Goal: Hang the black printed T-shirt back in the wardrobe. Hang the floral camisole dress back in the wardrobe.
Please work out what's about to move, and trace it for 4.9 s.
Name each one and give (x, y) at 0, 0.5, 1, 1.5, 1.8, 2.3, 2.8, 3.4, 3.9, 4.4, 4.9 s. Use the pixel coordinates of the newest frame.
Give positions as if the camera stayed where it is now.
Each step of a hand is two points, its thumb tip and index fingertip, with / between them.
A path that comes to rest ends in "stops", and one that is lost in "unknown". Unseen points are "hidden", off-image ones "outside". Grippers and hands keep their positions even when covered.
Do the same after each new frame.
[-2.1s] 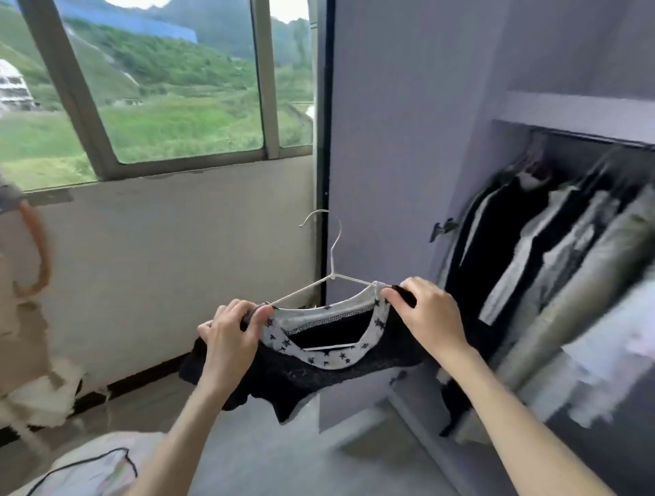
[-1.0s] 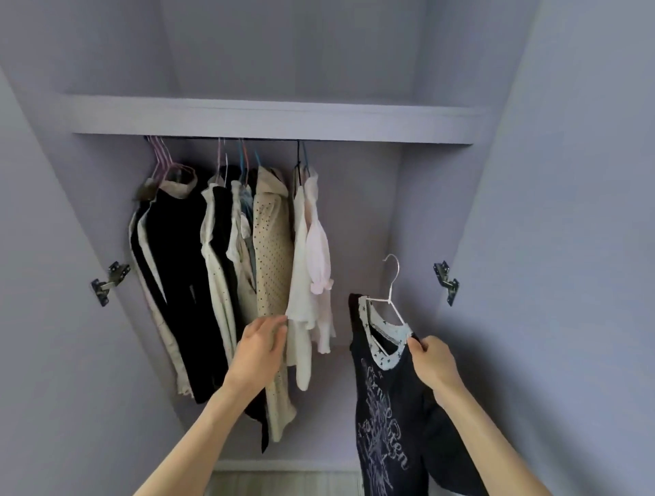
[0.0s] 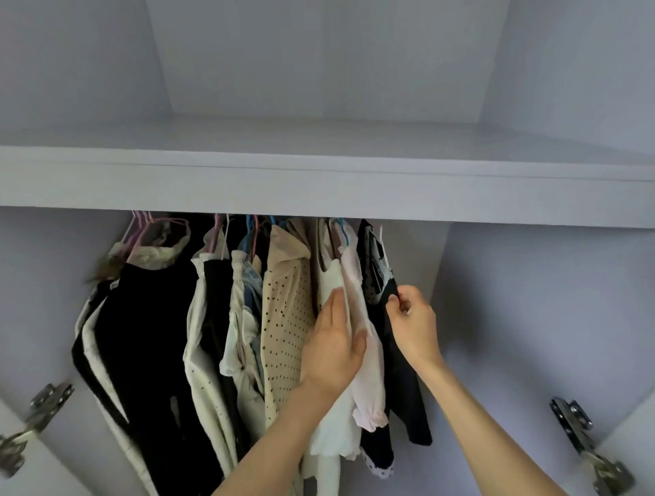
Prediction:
black printed T-shirt with star collar: (397, 373) (384, 348) (348, 350) stops
left hand: (367, 322)/(340, 283) (356, 312)/(341, 279) (330, 320)/(325, 288) (257, 393)/(240, 347) outside unknown
right hand: (393, 295)/(390, 299) (371, 274)/(367, 268) (339, 277)/(340, 263) (296, 351)/(296, 323) (197, 489)/(190, 435) unknown

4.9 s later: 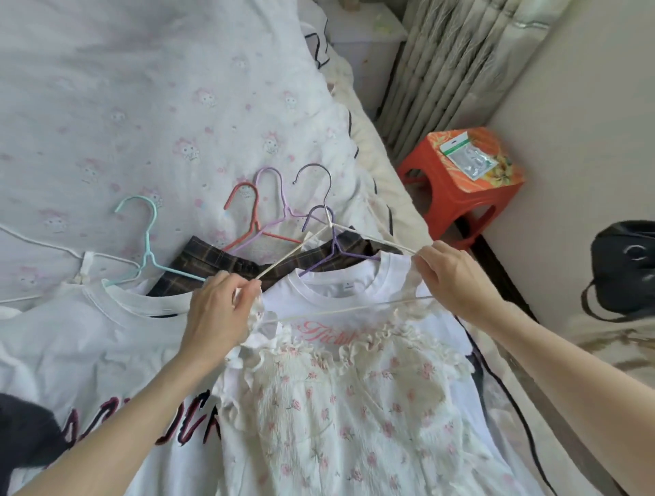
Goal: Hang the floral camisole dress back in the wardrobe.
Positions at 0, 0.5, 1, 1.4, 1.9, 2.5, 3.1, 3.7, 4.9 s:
floral camisole dress: (358, 430) outside hidden hidden hidden hidden hidden hidden hidden
left hand: (253, 282)/(247, 298) outside unknown

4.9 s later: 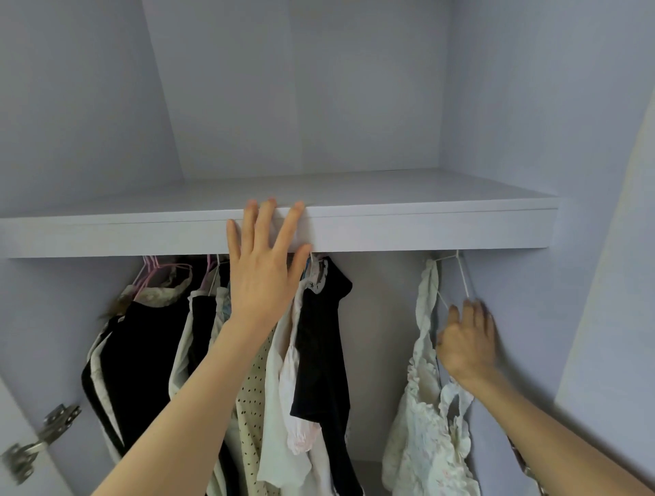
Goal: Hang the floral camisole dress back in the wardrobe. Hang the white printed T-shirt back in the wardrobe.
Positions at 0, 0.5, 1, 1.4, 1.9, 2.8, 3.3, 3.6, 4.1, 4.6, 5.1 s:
left hand: (303, 241)/(293, 204) outside/(101, 493) unknown
right hand: (442, 332)/(456, 305) (207, 491)/(223, 413) unknown

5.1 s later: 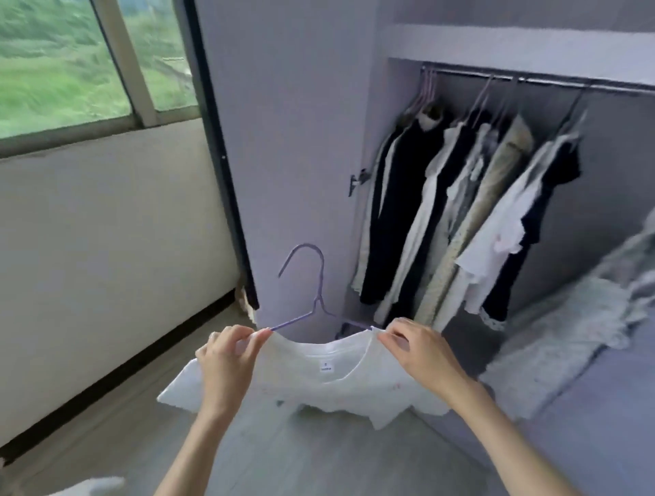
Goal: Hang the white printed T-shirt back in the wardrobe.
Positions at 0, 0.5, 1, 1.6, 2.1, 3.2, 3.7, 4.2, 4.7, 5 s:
white T-shirt with pink script: (327, 389) (455, 409) (454, 344) (560, 398) (591, 289) (573, 216) (550, 212) (579, 178) hidden hidden
left hand: (266, 330)/(259, 344) (402, 317)/(406, 300) (413, 278)/(416, 269) (499, 236)/(501, 225) (542, 186)/(545, 165) (547, 166)/(551, 151) (553, 168)/(558, 150) (507, 226)/(512, 205) (338, 334)/(322, 319) outside
right hand: (377, 330)/(393, 347) (523, 361)/(540, 389) (481, 313)/(486, 321) (601, 356)/(603, 363) (624, 241)/(615, 246) (613, 150)/(604, 155) (567, 155)/(566, 154) (535, 215)/(556, 194) (380, 289)/(375, 265) (245, 464)/(228, 413)

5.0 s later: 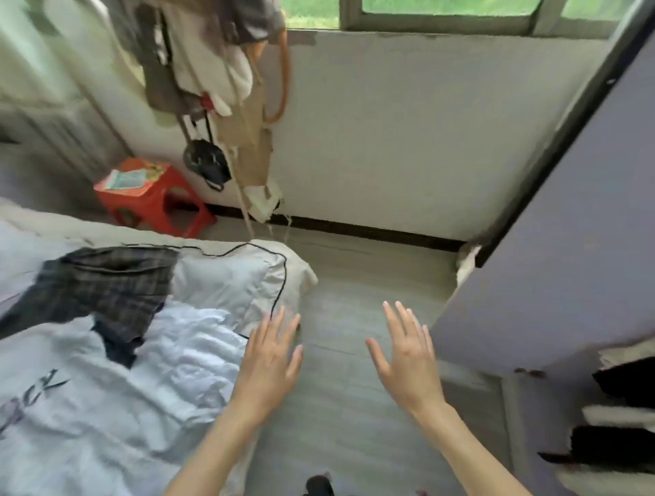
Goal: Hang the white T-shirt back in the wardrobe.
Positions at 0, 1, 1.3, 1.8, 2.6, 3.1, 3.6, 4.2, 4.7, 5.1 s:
white T-shirt with ACHOCK lettering: (72, 419) (72, 419) (72, 419) (72, 419) (4, 438) (40, 377) (222, 280) (424, 280) (471, 439) outside
left hand: (298, 348)/(297, 323) outside outside (44, 466)/(6, 459) outside outside (147, 144)/(157, 158) (421, 137)/(422, 139) (576, 271)/(583, 273) outside
right hand: (367, 338)/(384, 301) (51, 387)/(46, 364) (16, 382)/(17, 364) outside outside (55, 242)/(59, 246) (301, 160)/(288, 157) outside outside outside

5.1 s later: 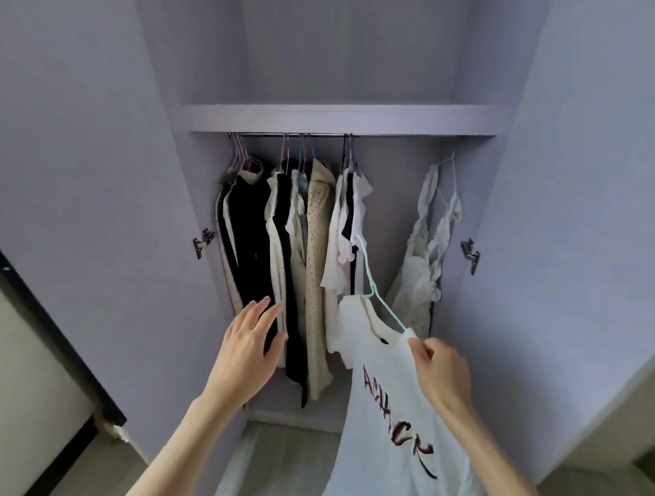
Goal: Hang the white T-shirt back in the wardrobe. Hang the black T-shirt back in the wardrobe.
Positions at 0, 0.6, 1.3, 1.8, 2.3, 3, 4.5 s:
white T-shirt with ACHOCK lettering: (394, 435) (396, 317) (372, 243) (364, 235) (356, 232) (355, 235) hidden
left hand: (282, 329)/(281, 297) (342, 215)/(343, 201) (335, 127)/(333, 103) (338, 124)/(334, 99) (334, 129)/(333, 103) (246, 284)/(233, 272) unknown
right hand: (417, 338)/(429, 365) (405, 237)/(402, 248) (382, 177)/(378, 185) (366, 187)/(362, 192) (355, 187)/(359, 183) (262, 265)/(252, 247) unknown

